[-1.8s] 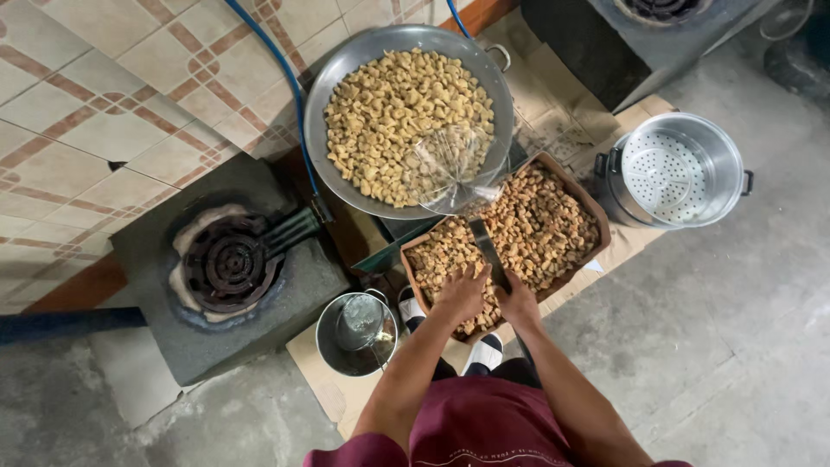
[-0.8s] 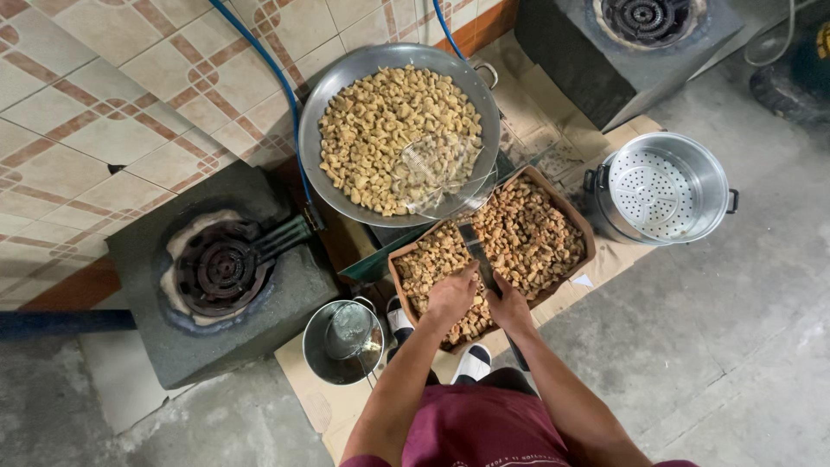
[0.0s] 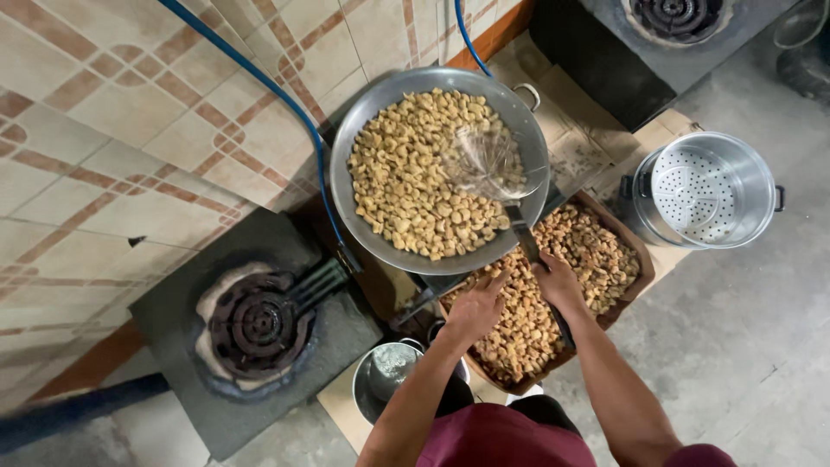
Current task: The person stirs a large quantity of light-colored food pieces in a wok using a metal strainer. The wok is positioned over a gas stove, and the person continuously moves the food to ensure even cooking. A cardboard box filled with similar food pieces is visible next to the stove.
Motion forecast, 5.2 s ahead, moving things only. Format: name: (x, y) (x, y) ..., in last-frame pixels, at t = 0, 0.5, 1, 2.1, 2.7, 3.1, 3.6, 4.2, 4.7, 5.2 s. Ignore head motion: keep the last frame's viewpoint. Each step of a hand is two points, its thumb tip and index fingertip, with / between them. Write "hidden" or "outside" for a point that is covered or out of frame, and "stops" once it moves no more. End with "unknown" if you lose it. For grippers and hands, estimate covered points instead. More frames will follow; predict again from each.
metal wire strainer with long dark handle: (493, 171) (468, 154) (418, 184) (460, 219) (485, 216) (499, 188) (487, 172) (439, 187) (442, 215) (459, 211)
left hand: (502, 298)/(505, 266) (469, 280)/(465, 247) (454, 283)/(451, 249) (512, 307)/(499, 273) (535, 307)/(519, 272) (533, 295)/(526, 257) (488, 278)/(485, 248) (471, 276)/(466, 244) (477, 289)/(469, 255) (503, 303)/(492, 267)
right hand: (533, 267)/(539, 254) (514, 239)/(517, 229) (494, 254)/(488, 240) (553, 266)/(544, 248) (588, 272)/(578, 254) (580, 266)/(581, 251) (536, 248)/(541, 236) (509, 260)/(506, 249) (528, 277)/(520, 261) (552, 255)/(545, 240)

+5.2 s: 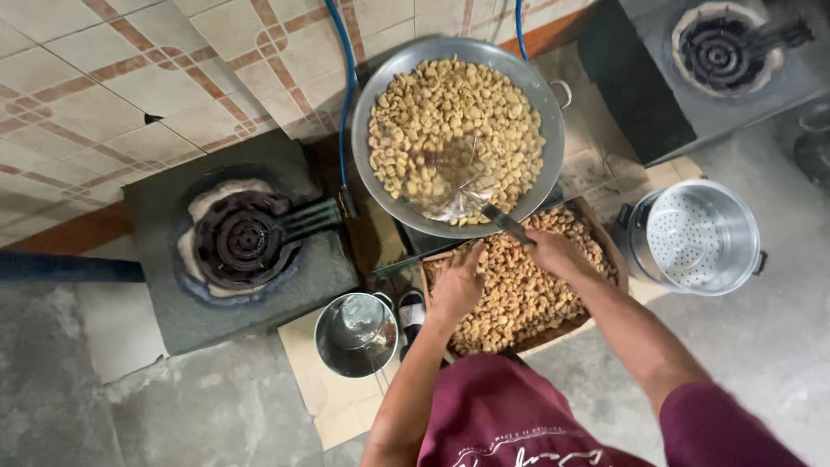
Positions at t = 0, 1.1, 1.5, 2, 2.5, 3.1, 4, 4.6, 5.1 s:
metal wire strainer with long dark handle: (459, 185) (514, 146) (477, 145) (448, 166) (442, 178) (474, 177) (507, 142) (461, 137) (445, 153)
left hand: (480, 277)/(478, 241) (496, 281)/(496, 246) (467, 262)/(470, 229) (461, 257)/(464, 224) (477, 266)/(472, 232) (511, 275)/(505, 238) (506, 268)/(506, 232) (462, 254)/(466, 224) (452, 257)/(454, 223)
right hand: (535, 247)/(531, 233) (553, 243)/(560, 233) (513, 228)/(519, 221) (499, 245)/(500, 235) (510, 243)/(512, 231) (569, 230)/(562, 214) (548, 227)/(556, 216) (496, 207)/(501, 198) (496, 237)/(499, 226)

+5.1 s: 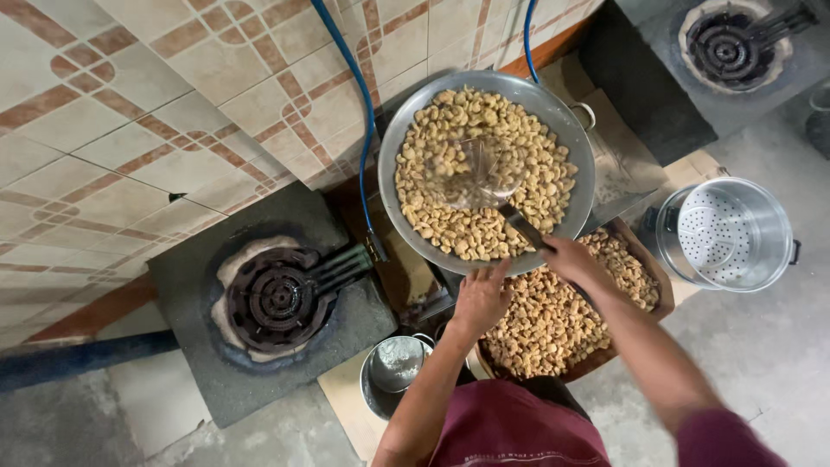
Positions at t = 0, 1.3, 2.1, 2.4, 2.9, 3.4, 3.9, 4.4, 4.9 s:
metal wire strainer with long dark handle: (480, 180) (529, 217) (526, 167) (488, 156) (471, 189) (488, 203) (518, 208) (547, 199) (532, 153)
left hand: (508, 291)/(505, 256) (581, 321)/(567, 281) (543, 303)/(542, 265) (523, 298)/(520, 261) (513, 298)/(507, 260) (522, 305)/(516, 269) (550, 318)/(538, 279) (569, 323)/(557, 285) (537, 314)/(532, 274)
right hand: (543, 261)/(543, 248) (622, 281)/(615, 263) (565, 250)/(568, 239) (535, 239)/(541, 230) (531, 261)/(529, 256) (569, 268)/(565, 252) (615, 265)/(604, 248) (626, 279)/(625, 260) (574, 242)/(582, 235)

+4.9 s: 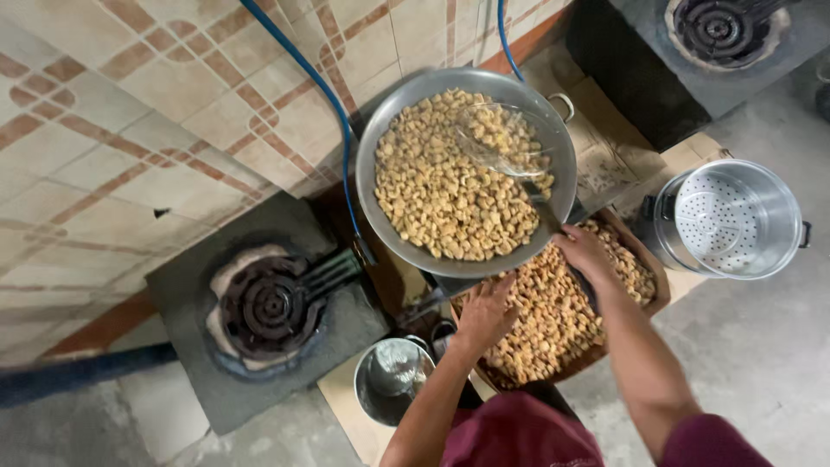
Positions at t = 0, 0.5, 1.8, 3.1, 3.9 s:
metal wire strainer with long dark handle: (508, 150) (451, 164) (467, 206) (528, 186) (497, 148)
left hand: (514, 313)/(508, 273) (496, 295)/(489, 259) (491, 306)/(481, 266) (537, 305)/(518, 268) (504, 295)/(494, 256)
right hand: (555, 239)/(565, 231) (507, 243)/(515, 230) (550, 284)/(545, 261) (615, 254)/(616, 237) (539, 229)/(544, 224)

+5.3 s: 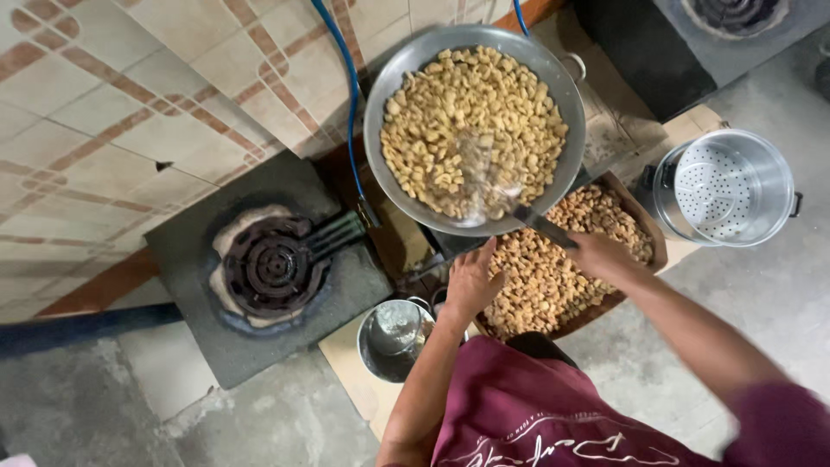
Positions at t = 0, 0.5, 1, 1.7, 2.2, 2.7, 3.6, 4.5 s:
metal wire strainer with long dark handle: (488, 187) (500, 181) (514, 166) (481, 148) (465, 169) (487, 186) (513, 98) (500, 120)
left hand: (503, 275)/(491, 236) (530, 291)/(511, 252) (549, 287)/(533, 248) (500, 263)/(487, 223) (496, 270)/(487, 231) (512, 275)/(497, 235) (541, 296)/(514, 261) (518, 294)/(492, 263)
right hand: (570, 257)/(566, 239) (592, 242)/(581, 229) (572, 245)/(575, 230) (530, 238)/(531, 227) (526, 246)/(525, 236) (567, 249)/(566, 230) (601, 186)/(606, 175) (560, 217)/(567, 222)

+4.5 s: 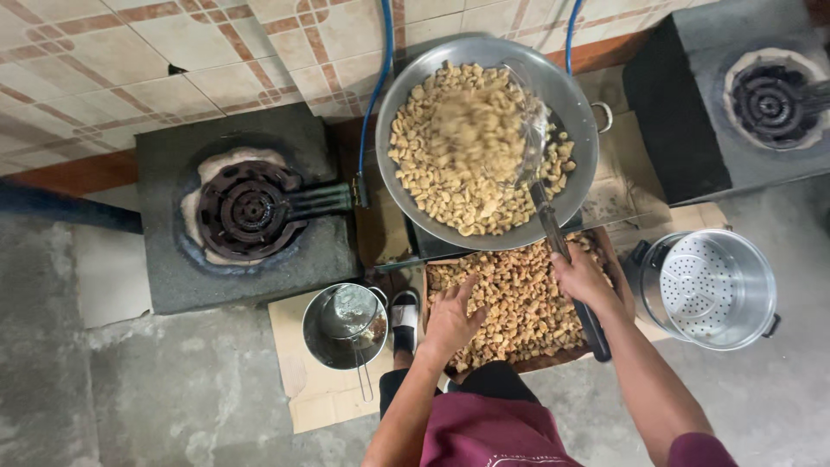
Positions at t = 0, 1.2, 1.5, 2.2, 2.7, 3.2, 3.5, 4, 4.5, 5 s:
metal wire strainer with long dark handle: (528, 143) (550, 120) (510, 121) (513, 144) (590, 146) (533, 166) (499, 148) (488, 174) (554, 176) (502, 223)
left hand: (484, 313)/(470, 275) (522, 264)/(516, 219) (513, 266)/(503, 223) (507, 311)/(489, 271) (541, 335)/(522, 293) (468, 316)/(453, 277) (472, 335)/(463, 303) (462, 321)/(440, 277) (485, 345)/(484, 320) (380, 308)/(395, 269)
right hand: (552, 255)/(556, 263) (593, 178)/(594, 177) (589, 205)/(598, 199) (548, 240)/(552, 238) (552, 274)/(564, 271) (473, 267)/(481, 266) (465, 277)/(483, 269) (455, 266)/(451, 276) (483, 289)/(499, 290) (412, 265)/(411, 268)

